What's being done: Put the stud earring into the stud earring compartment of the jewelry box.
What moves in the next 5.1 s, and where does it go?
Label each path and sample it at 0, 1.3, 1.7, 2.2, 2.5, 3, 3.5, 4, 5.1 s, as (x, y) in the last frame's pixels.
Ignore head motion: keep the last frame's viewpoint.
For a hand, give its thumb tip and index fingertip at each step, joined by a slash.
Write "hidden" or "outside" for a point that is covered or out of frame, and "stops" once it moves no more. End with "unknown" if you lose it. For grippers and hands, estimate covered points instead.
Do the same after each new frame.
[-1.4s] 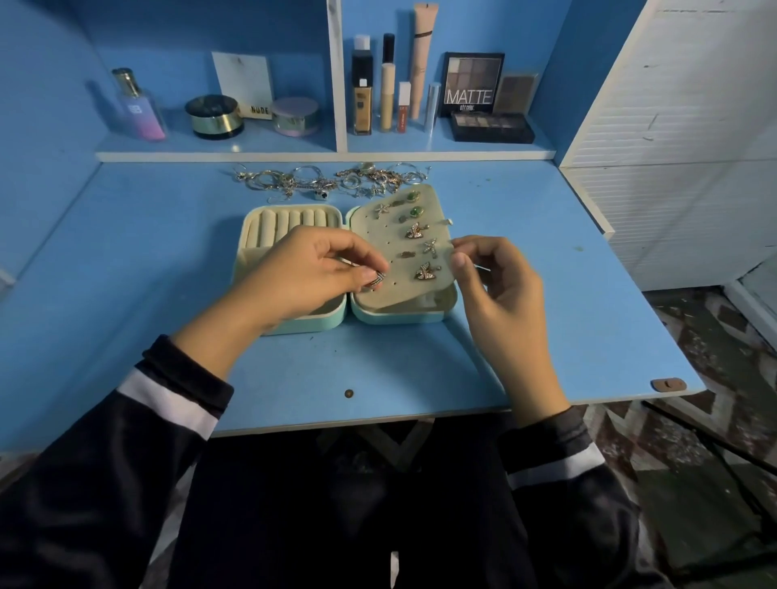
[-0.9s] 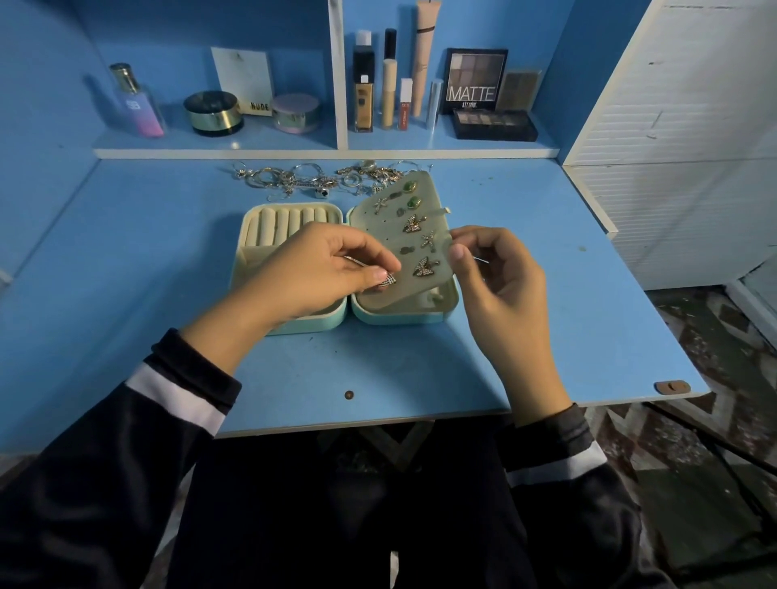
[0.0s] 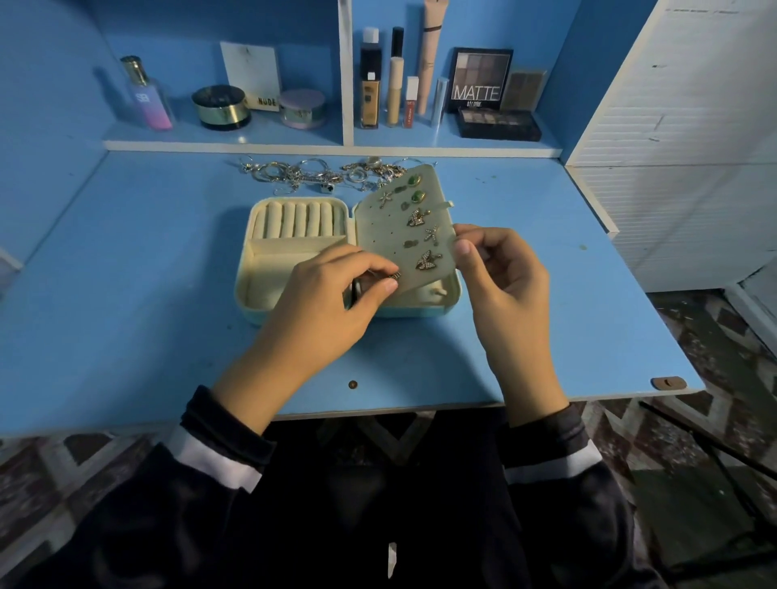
beige perforated earring panel of jewelry box: (407, 231) (369, 205) (367, 205) (367, 205) (368, 205) (370, 206) (369, 206) (367, 208) (408, 247)
left hand: (389, 279)/(394, 267) (359, 279)/(350, 266) (359, 279)/(350, 263) (358, 279)/(351, 261) (359, 281)/(349, 262) (360, 280)/(354, 259) (358, 280)/(353, 259) (356, 279)/(344, 262) (398, 291)/(395, 267)
right hand: (463, 244)/(456, 249) (386, 266)/(390, 259) (379, 269)/(383, 257) (377, 268)/(380, 262) (378, 266)/(378, 261) (373, 265)/(372, 260) (373, 265)/(371, 263) (400, 250)/(399, 227) (451, 290)/(459, 267)

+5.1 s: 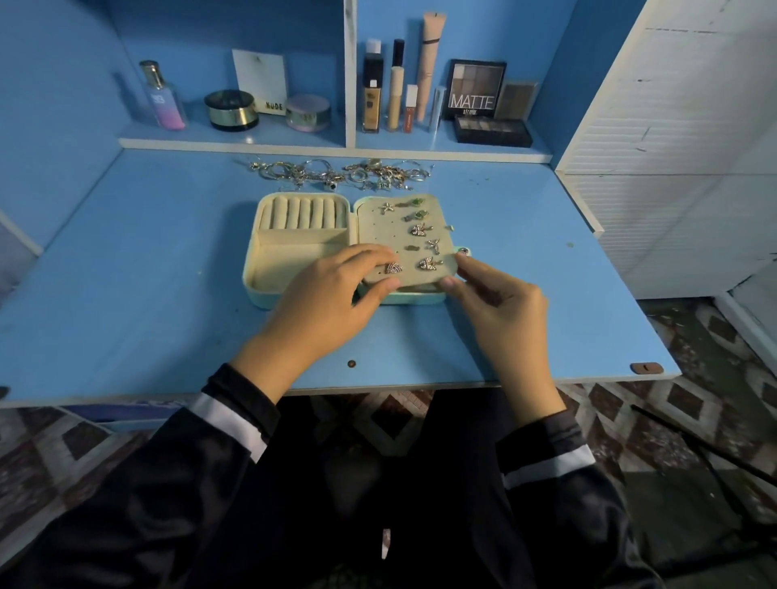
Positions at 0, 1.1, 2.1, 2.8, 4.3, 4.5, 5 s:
left hand: (396, 278)/(393, 256) (423, 156)/(426, 159) (440, 161)/(438, 163) (433, 164)/(434, 164) (377, 233)/(386, 226) (378, 240)/(386, 233) (377, 239)/(386, 231)
right hand: (445, 278)/(453, 257) (494, 186)/(491, 183) (489, 180)/(482, 184) (490, 181)/(485, 184) (453, 246)/(450, 248) stops

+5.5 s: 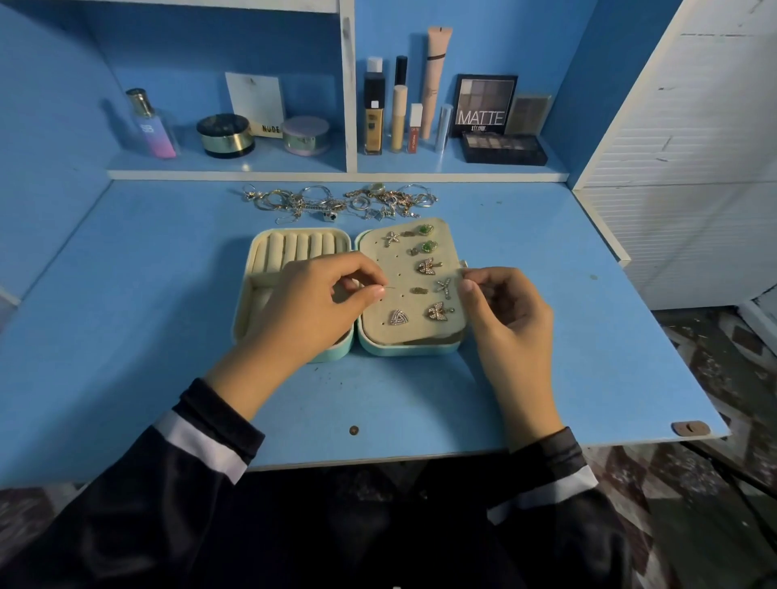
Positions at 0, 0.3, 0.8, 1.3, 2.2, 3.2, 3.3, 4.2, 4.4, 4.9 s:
beige perforated earring panel of jewelry box: (410, 281) (410, 281) (411, 280) (411, 281) (413, 276) (366, 240) stops
left hand: (383, 289)/(387, 284) (387, 291)/(391, 287) (383, 292)/(389, 288) (389, 292)/(394, 289) (392, 295)/(400, 286) (369, 305)/(359, 289) (364, 304)/(346, 299) (363, 306)/(361, 283) stops
right hand: (467, 283)/(466, 285) (467, 282)/(466, 284) (466, 284)/(465, 287) (466, 283)/(465, 285) (473, 281)/(470, 282) (405, 273)/(410, 268) (396, 281)/(403, 273) (381, 283)/(385, 275) (384, 282)/(386, 273) (398, 274)/(392, 268)

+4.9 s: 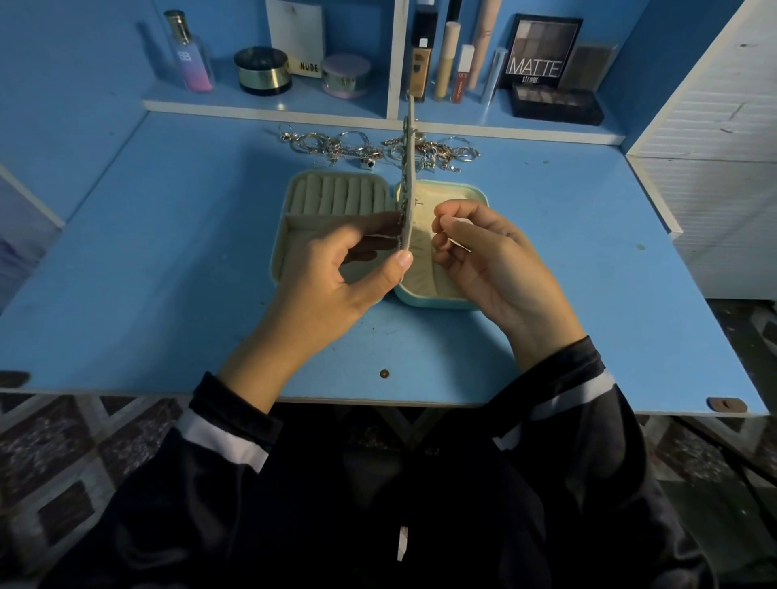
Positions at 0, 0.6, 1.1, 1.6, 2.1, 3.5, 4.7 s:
right hand: (440, 223)/(436, 215) (442, 222)/(449, 212) (438, 227)/(449, 216) (417, 235)/(426, 225) (415, 232)/(417, 224) (411, 226)/(412, 223) (440, 215)/(441, 190)

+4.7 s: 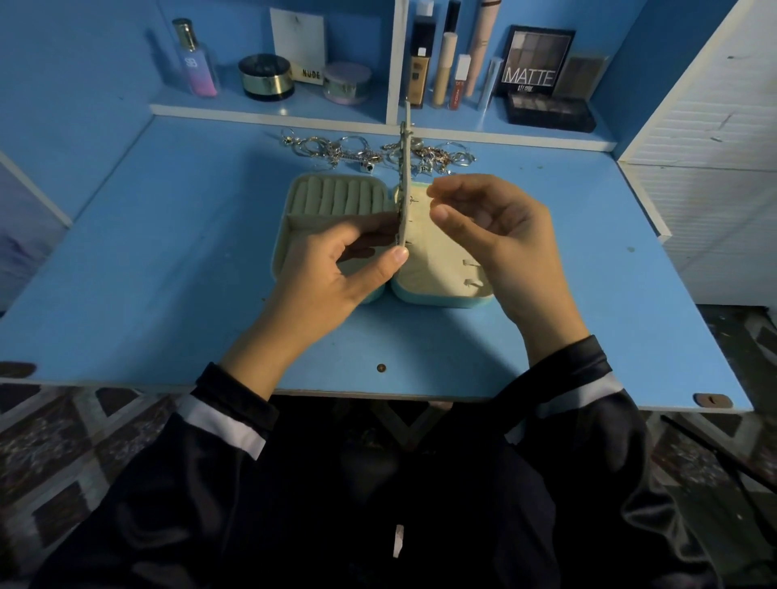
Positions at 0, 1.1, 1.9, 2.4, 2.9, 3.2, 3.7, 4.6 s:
beige perforated earring panel of jewelry box: (404, 180) (447, 240) stops
tiny silver stud earring: hidden hidden hidden hidden hidden (492, 140) (449, 151) (416, 224)
left hand: (403, 246)/(405, 222) (431, 265)/(437, 232) (482, 140)/(480, 142) (485, 157)/(487, 155) (482, 153)/(485, 156) (488, 129)/(491, 138) (448, 144)/(450, 150) (411, 222)/(422, 218)
right hand: (436, 215)/(437, 191) (486, 290)/(497, 256) (548, 177)/(544, 173) (550, 165)/(543, 164) (550, 162)/(547, 164) (551, 155)/(552, 160) (523, 175)/(524, 181) (495, 239)/(494, 247)

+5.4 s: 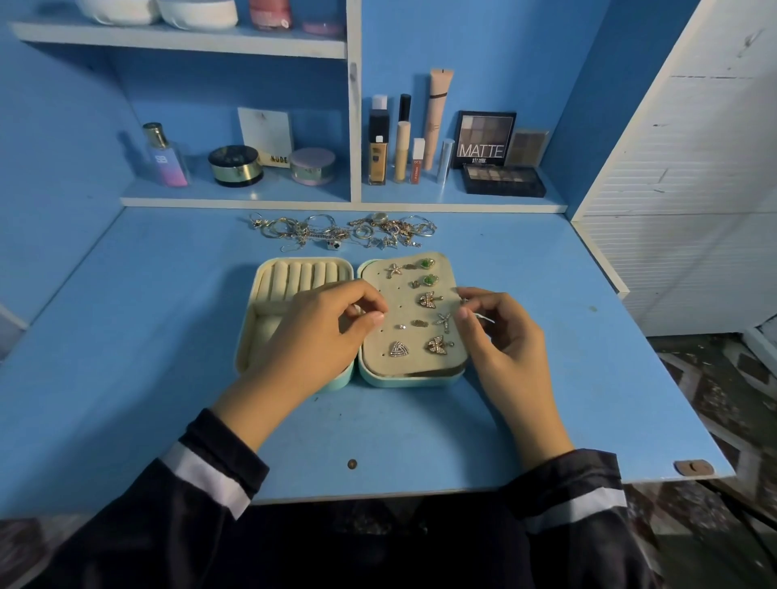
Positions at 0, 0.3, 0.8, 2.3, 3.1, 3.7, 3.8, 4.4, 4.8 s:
beige perforated earring panel of jewelry box: (412, 316) (411, 316) (412, 314) (412, 312) (379, 277) (369, 273) stops
tiny silver stud earring: (386, 315) (397, 305) (399, 305) hidden hidden hidden hidden hidden hidden
left hand: (381, 313)/(387, 310) (391, 301)/(394, 298) (393, 300)/(398, 297) (412, 318)/(401, 303) (384, 348)/(376, 286) (376, 351)/(365, 289) (375, 351)/(366, 288) (371, 357)/(365, 289) (371, 356)/(366, 288)
right hand: (461, 311)/(462, 318) (461, 311)/(462, 317) (461, 311)/(463, 317) (462, 310)/(461, 317) (425, 257)/(422, 263) (393, 288)/(396, 281) (391, 292)/(393, 286) (382, 298)/(383, 289) (380, 294)/(378, 287)

